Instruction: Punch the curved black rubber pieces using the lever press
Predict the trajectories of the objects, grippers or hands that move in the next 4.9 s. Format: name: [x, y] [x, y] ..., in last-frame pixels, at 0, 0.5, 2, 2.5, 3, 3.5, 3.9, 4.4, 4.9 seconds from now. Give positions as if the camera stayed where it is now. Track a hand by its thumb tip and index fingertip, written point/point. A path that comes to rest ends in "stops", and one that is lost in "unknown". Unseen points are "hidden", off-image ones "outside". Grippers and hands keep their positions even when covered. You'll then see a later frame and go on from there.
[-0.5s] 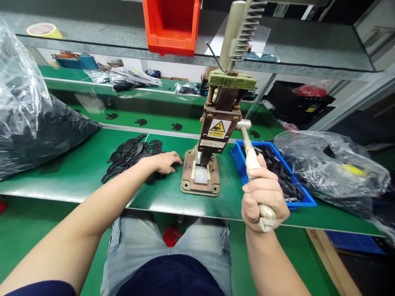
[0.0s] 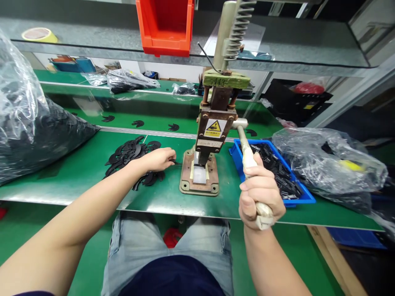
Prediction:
curved black rubber piece: [173, 161] [182, 161] [197, 160] [195, 164] [196, 167] [198, 165] stops
curved black rubber piece: hidden hidden hidden hidden [161, 157] [162, 155] [165, 156] [172, 160] [185, 159]
left hand: [172, 163]/[174, 161] [181, 166]/[178, 162] [202, 162]/[194, 164] [201, 163]/[196, 168] [201, 162]/[197, 167] [159, 157]/[161, 153] [164, 159]/[168, 155] [173, 161]/[177, 158] [190, 161]/[183, 164]

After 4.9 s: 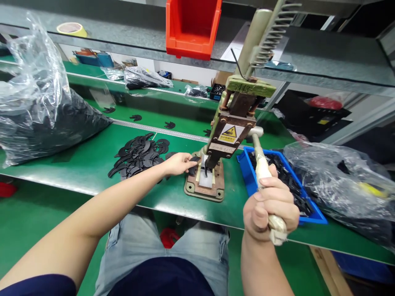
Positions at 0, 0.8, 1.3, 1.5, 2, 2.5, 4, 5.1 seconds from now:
tape-wrapped press lever: [264, 172] [263, 170] [346, 123] stops
small black plastic clip: hidden hidden [200, 168] [198, 179] [196, 191] [201, 187] hidden hidden
curved black rubber piece: [206, 169] [206, 169] [201, 170] [197, 181] [196, 193] [200, 183] hidden hidden
curved black rubber piece: [194, 161] [198, 167] [192, 169] [188, 178] [187, 190] [196, 196] hidden hidden
left hand: [198, 163]/[191, 166] [205, 167]/[199, 167] [200, 166]/[191, 170] [197, 175]/[186, 178] [199, 186]/[185, 189] [199, 187]/[186, 195] [191, 194]/[184, 199] [191, 194]/[184, 198]
right hand: [256, 204]/[260, 207] [261, 203]/[263, 206] [260, 163]/[273, 149] [212, 183]/[213, 173] [195, 193]/[194, 191] [202, 198]/[199, 195] [274, 146]/[278, 142] [260, 180]/[265, 177]

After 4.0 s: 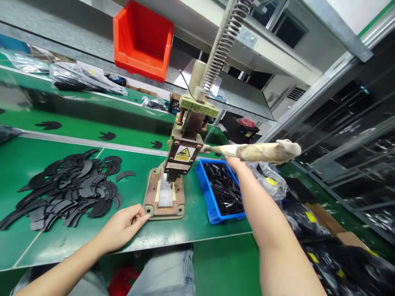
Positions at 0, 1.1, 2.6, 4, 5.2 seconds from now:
tape-wrapped press lever: [250, 152] [250, 152] [250, 152] [212, 185] [212, 184]
small black plastic clip: hidden [216, 182] [155, 224] [162, 185] hidden
curved black rubber piece: [125, 174] [125, 174] [125, 174] [125, 174] [144, 179]
left hand: [148, 216]/[141, 224] [148, 217]/[141, 223] [150, 231]/[153, 225] [162, 187]/[166, 188] [143, 183]/[142, 180]
right hand: [219, 156]/[221, 153] [212, 185]/[215, 182] [162, 226]/[162, 210] [209, 211]/[211, 219] [206, 214]/[208, 221]

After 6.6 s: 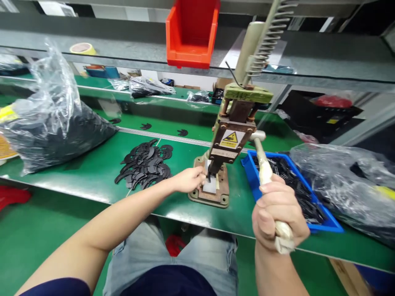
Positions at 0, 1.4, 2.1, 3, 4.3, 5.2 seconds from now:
tape-wrapped press lever: [267, 174] [266, 175] [264, 176] [293, 176] [343, 130] [343, 130]
small black plastic clip: hidden hidden hidden hidden [206, 193] [219, 211]
curved black rubber piece: [208, 174] [209, 175] [209, 175] [209, 175] [207, 193] [211, 203]
curved black rubber piece: hidden [190, 168] [201, 168] [201, 172] [198, 191] [213, 222]
left hand: [204, 175]/[205, 175] [190, 169]/[189, 167] [205, 171]/[199, 172] [208, 171]/[200, 174] [200, 190]/[192, 189] [214, 208]/[208, 210]
right hand: [259, 207]/[261, 215] [260, 207]/[262, 215] [260, 207]/[262, 217] [296, 188]/[305, 174] [206, 201]/[203, 197] [228, 215]/[223, 210]

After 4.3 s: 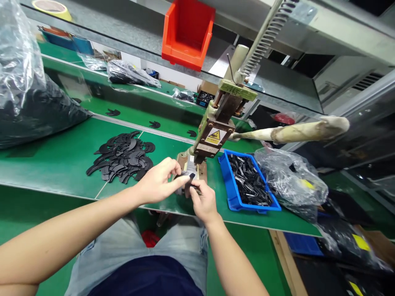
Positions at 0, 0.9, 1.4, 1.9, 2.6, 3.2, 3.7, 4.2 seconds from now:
small black plastic clip: [191, 182] [201, 196] hidden hidden hidden hidden hidden hidden
curved black rubber piece: [189, 183] [192, 192] hidden hidden hidden hidden hidden hidden
curved black rubber piece: [184, 180] [196, 205] hidden hidden hidden hidden hidden hidden
small black plastic clip: hidden hidden hidden hidden [238, 180] [256, 180] [197, 198] [188, 169]
left hand: [187, 178]/[179, 177] [198, 194]/[192, 197] [183, 192]/[176, 198] [181, 192]/[175, 198] [182, 192]/[175, 197] [180, 189]/[174, 195] [193, 206]/[198, 196] [184, 171]/[185, 171]
right hand: [190, 189]/[188, 185] [209, 198]/[204, 196] unknown

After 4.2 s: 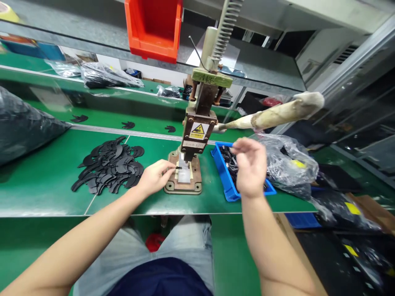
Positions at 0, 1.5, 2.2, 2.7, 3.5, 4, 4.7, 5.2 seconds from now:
tape-wrapped press lever: [268, 118] [227, 158] stops
curved black rubber piece: [137, 151] [150, 153] [161, 151] [179, 160] [181, 161] [183, 166] stops
curved black rubber piece: hidden hidden hidden hidden [146, 158] [144, 154] [160, 154] [176, 161]
left hand: [174, 171]/[176, 170] [154, 159]/[151, 148] [164, 158]/[160, 158] [181, 162]/[174, 161] [188, 164]/[181, 165] [146, 157]/[143, 152] [169, 158]/[160, 158] [181, 162]/[173, 163]
right hand: [237, 155]/[241, 143] [224, 189]/[226, 195] [224, 191]/[226, 197] stops

